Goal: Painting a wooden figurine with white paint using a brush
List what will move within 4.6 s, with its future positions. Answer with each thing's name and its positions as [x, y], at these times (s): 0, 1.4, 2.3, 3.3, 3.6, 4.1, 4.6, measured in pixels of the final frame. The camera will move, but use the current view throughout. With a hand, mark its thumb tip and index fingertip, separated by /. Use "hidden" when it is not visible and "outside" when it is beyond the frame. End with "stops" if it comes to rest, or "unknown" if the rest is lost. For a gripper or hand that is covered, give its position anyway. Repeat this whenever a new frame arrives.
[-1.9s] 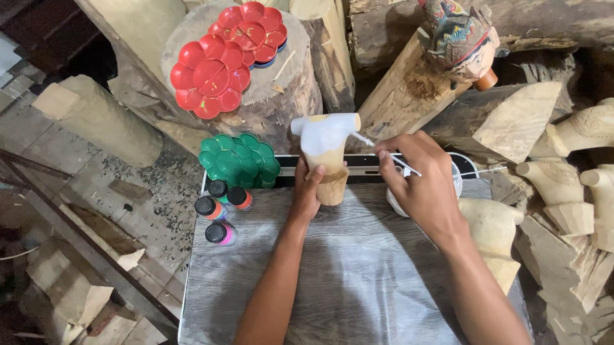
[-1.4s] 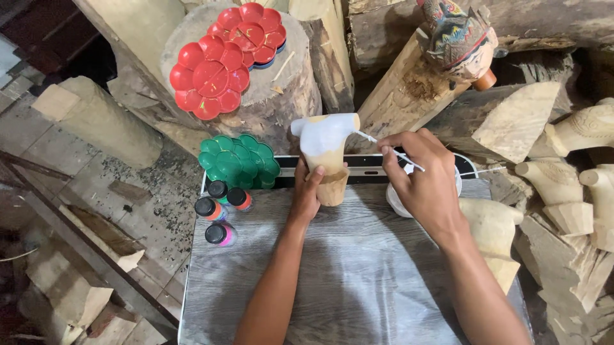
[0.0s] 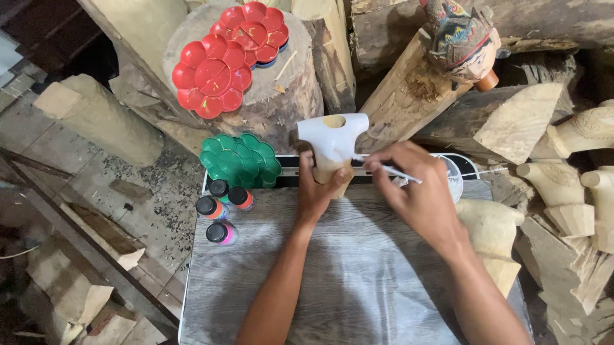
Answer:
right hand: [367, 164]/[366, 163] [382, 154]/[379, 153] [383, 157]/[378, 157] [367, 171]/[363, 165] [380, 162]/[376, 160] [371, 168]/[369, 164] [381, 166]/[378, 164]

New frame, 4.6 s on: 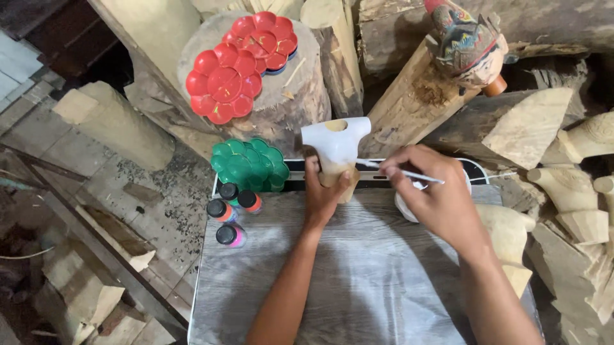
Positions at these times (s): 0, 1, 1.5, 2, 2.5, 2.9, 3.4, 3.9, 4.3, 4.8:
thin white paintbrush: [398, 172] [409, 156] [394, 160] [399, 156] [406, 155] [401, 161] [396, 163] [396, 163] [390, 169] [385, 171]
left hand: [349, 172]/[323, 155] [341, 175]/[324, 160] [339, 174]/[323, 148] [332, 175]/[322, 149] [338, 171]/[329, 145] [342, 177]/[330, 157] [349, 175]/[326, 157] stops
right hand: [387, 170]/[384, 168] [399, 157]/[397, 153] [386, 160]/[382, 157] [393, 158]/[390, 155] [395, 156]/[394, 152] [393, 160]/[391, 155] [387, 162]/[385, 157] [390, 163]/[388, 160] [381, 169]/[382, 164] [376, 170]/[376, 169]

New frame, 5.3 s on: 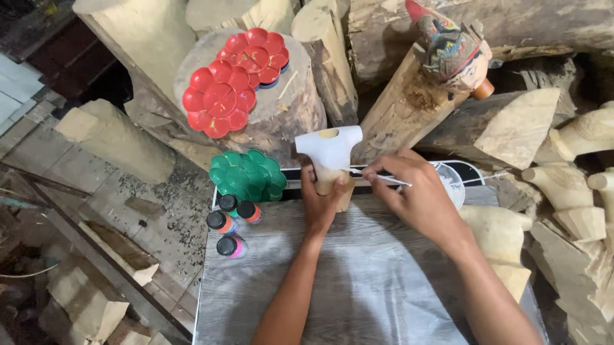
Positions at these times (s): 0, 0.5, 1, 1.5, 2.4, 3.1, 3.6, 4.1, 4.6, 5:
thin white paintbrush: [377, 176] [376, 178] [387, 170] [390, 168] [377, 179] [368, 186] [364, 186] [367, 184] [371, 183] [380, 174]
right hand: [370, 183]/[371, 176] [366, 184]/[366, 177] [381, 171]/[379, 168] [384, 169]/[380, 165] [365, 178]/[365, 175] [361, 188]/[361, 186] [361, 190]/[359, 188] [361, 188]/[363, 189] [364, 183]/[364, 182] [374, 176]/[374, 173]

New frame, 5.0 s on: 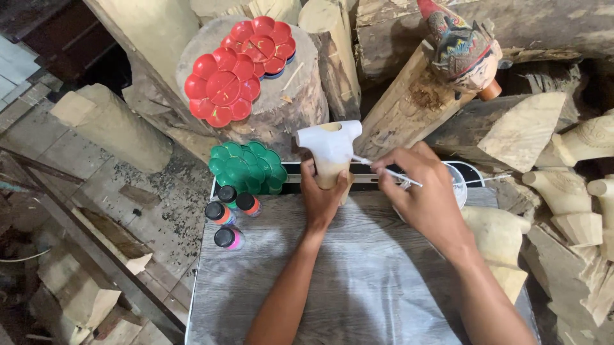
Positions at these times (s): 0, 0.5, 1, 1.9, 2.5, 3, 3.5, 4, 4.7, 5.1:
thin white paintbrush: [385, 171] [383, 169] [480, 182] [431, 183] [427, 178] [425, 178] [428, 178] [463, 166] [490, 150] [462, 151]
left hand: [346, 174]/[319, 160] [348, 174]/[322, 158] [350, 176]/[325, 162] [346, 174]/[322, 157] [320, 172]/[318, 153] [335, 172]/[316, 152] [350, 180]/[326, 153] [355, 185]/[337, 160] [353, 182]/[320, 153] [353, 176]/[309, 149]
right hand: [378, 172]/[378, 169] [378, 171]/[379, 169] [477, 185]/[474, 187] [419, 184]/[417, 185] [424, 181]/[415, 182] [414, 179]/[412, 187] [420, 180]/[421, 188] [456, 166]/[447, 172] [493, 148]/[473, 149] [452, 143]/[449, 146]

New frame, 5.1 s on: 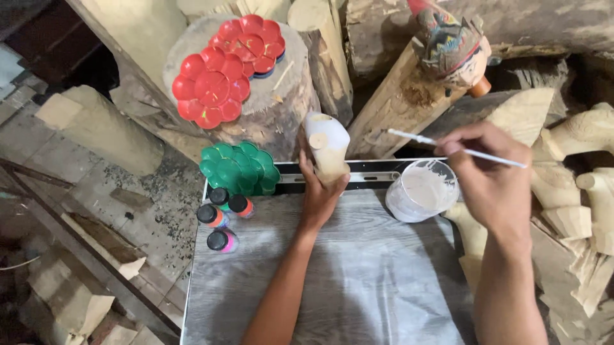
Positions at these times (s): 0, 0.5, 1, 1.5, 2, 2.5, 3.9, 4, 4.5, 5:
wooden torso figurine, partly painted white: [328, 153] [325, 154] [345, 155] [340, 153] [343, 156] [349, 155] [343, 151] stops
thin white paintbrush: [455, 149] [403, 160] [398, 159] [384, 164] [383, 163] [396, 171] [362, 170] stops
left hand: [347, 176]/[303, 148] [348, 173]/[289, 145] [357, 182]/[324, 164] [351, 177]/[323, 167] [353, 181]/[324, 168] [352, 176]/[331, 164] stops
right hand: [445, 141]/[442, 144] [404, 154]/[392, 155] [391, 154]/[386, 146] [377, 159]/[367, 160] [374, 161]/[369, 161] [385, 166]/[377, 171] [364, 177]/[357, 167] [364, 177]/[357, 166] [363, 173]/[355, 162] [363, 171]/[354, 161]

